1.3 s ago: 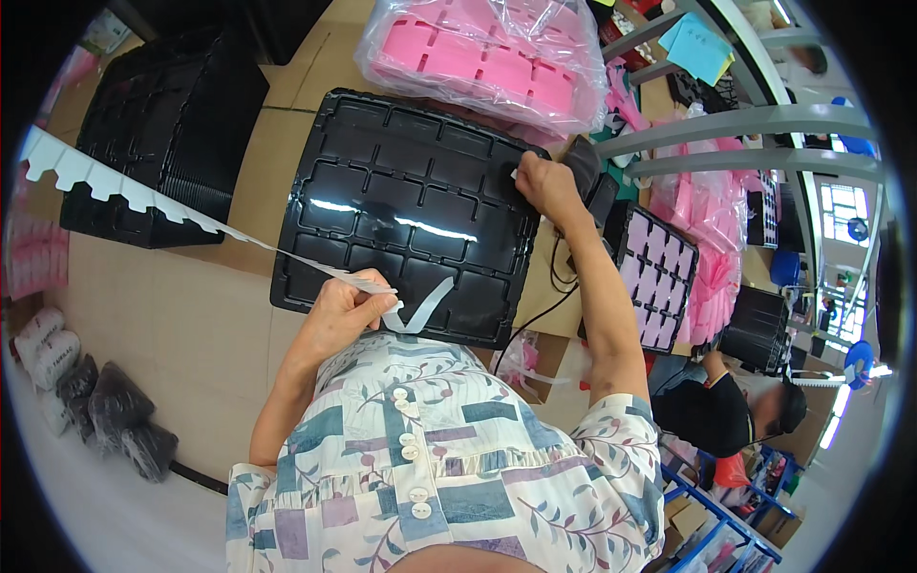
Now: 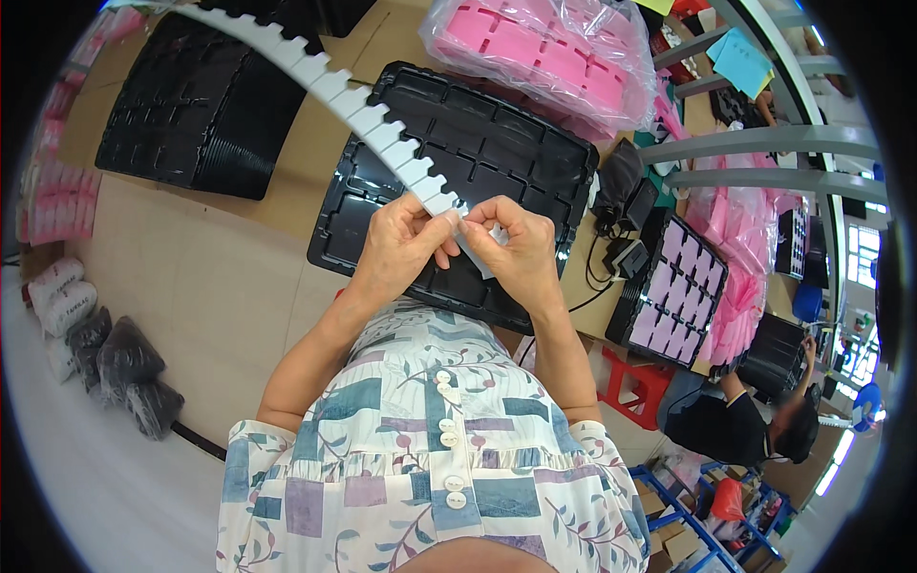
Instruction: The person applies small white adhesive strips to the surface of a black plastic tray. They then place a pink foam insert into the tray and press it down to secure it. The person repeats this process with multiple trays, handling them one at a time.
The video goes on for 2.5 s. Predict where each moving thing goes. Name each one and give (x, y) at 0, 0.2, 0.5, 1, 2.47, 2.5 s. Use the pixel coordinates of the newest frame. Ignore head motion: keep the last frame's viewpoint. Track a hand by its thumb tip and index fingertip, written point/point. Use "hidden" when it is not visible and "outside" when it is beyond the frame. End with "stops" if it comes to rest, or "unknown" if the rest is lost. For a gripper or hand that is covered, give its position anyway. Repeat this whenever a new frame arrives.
long white notched adhesive strip: (344, 100) (309, 120) (297, 134) (222, 205) (148, 194) (150, 192)
small white adhesive piece: hidden (456, 214) (468, 265) (518, 294) (551, 298) (555, 303)
left hand: (450, 215)/(455, 214) (448, 207)/(455, 216) (443, 210)/(448, 217) (384, 286)/(377, 288) (220, 256)/(208, 249) (223, 258)/(208, 252)
right hand: (465, 224)/(472, 218) (468, 236)/(469, 225) (485, 263)/(487, 254) (524, 291)/(532, 289) (565, 294)/(561, 298) (569, 301)/(564, 304)

